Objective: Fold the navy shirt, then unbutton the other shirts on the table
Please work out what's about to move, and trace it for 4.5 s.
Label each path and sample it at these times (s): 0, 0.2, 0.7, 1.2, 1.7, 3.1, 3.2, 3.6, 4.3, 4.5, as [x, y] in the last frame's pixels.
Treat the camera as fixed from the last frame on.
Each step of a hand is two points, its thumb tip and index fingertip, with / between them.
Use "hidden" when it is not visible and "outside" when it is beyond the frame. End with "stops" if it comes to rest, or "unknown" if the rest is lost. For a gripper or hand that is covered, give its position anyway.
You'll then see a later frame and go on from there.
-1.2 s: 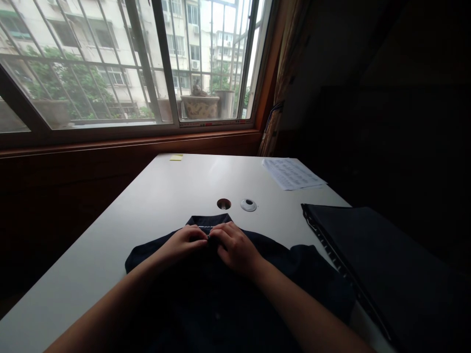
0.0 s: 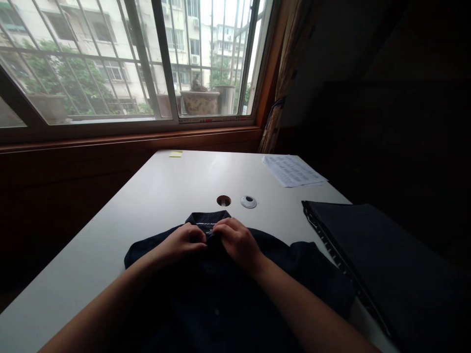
left hand: [208, 246]/[205, 244] [208, 240]/[205, 240] [208, 237]/[207, 237] [208, 239]/[204, 234] [205, 238]/[205, 239] [203, 234]/[207, 233] [203, 235]/[208, 234] [206, 236]/[210, 237] stops
right hand: [223, 232]/[212, 232] [224, 233]/[215, 227] [210, 244]/[208, 243] [209, 242]/[210, 243] [211, 240]/[217, 244] [218, 238]/[212, 236] [218, 239]/[212, 237] [219, 242]/[213, 242] [218, 244]/[212, 247] [219, 244]/[213, 246]

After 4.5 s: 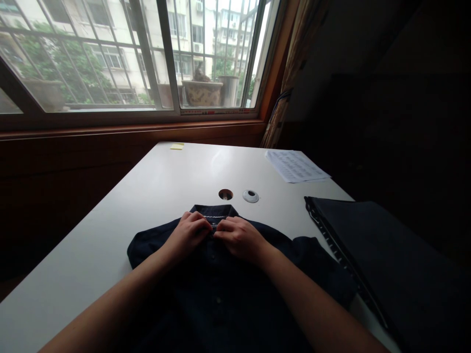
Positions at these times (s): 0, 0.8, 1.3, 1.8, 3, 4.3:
left hand: [209, 230]/[211, 231] [206, 231]/[211, 230] [202, 226]/[206, 225] [202, 240]/[216, 228] [203, 225]/[208, 219] [215, 251]/[212, 252]
right hand: [221, 237]/[215, 239] [236, 231]/[231, 234] [236, 231]/[232, 238] [237, 231]/[235, 240] [238, 222]/[230, 226] [230, 226]/[230, 222]

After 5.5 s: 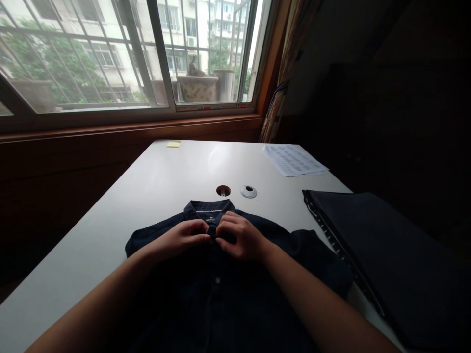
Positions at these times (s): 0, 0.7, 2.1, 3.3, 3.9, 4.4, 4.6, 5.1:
left hand: [211, 238]/[210, 238] [212, 239]/[206, 229] [213, 238]/[205, 230] [211, 236]/[200, 232] [211, 235]/[201, 233] [210, 234]/[204, 238] stops

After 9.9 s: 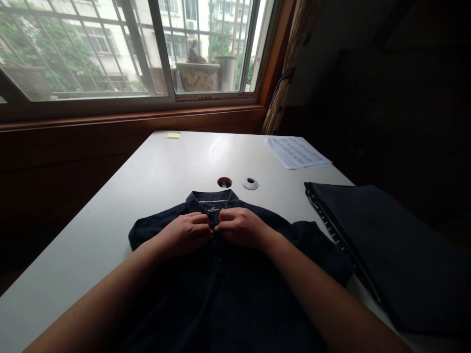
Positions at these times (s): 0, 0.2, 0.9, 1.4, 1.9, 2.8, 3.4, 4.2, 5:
left hand: [211, 234]/[210, 238] [210, 235]/[210, 238] [210, 233]/[215, 234] [210, 236]/[214, 238] [210, 234]/[217, 235] [209, 233]/[217, 235] [210, 235]/[216, 238] [208, 231]/[217, 231] [208, 225]/[213, 225]

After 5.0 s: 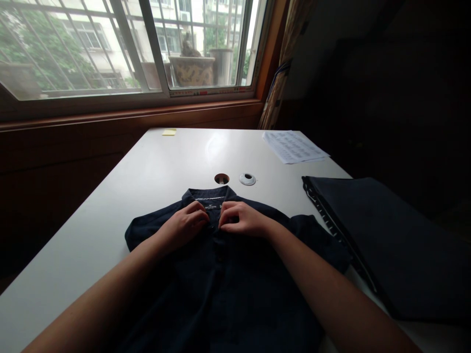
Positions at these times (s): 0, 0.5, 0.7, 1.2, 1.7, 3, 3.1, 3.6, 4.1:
navy button-up shirt: [222, 268] [222, 267] [222, 267] [222, 266] [221, 265] [222, 281] stops
left hand: [205, 222]/[210, 222] [201, 213]/[204, 213] [199, 213]/[203, 212] [199, 214]/[203, 213] [201, 216]/[205, 215] [208, 232]/[212, 233] [209, 232]/[212, 232] [209, 229]/[212, 229] [224, 252]/[218, 249]
right hand: [223, 229]/[220, 230] [227, 218]/[227, 219] [230, 222]/[220, 224] [221, 224]/[218, 224] [222, 228]/[218, 228] [241, 233]/[235, 233] [242, 234]/[236, 233] [245, 233]/[238, 233] [251, 229]/[245, 229]

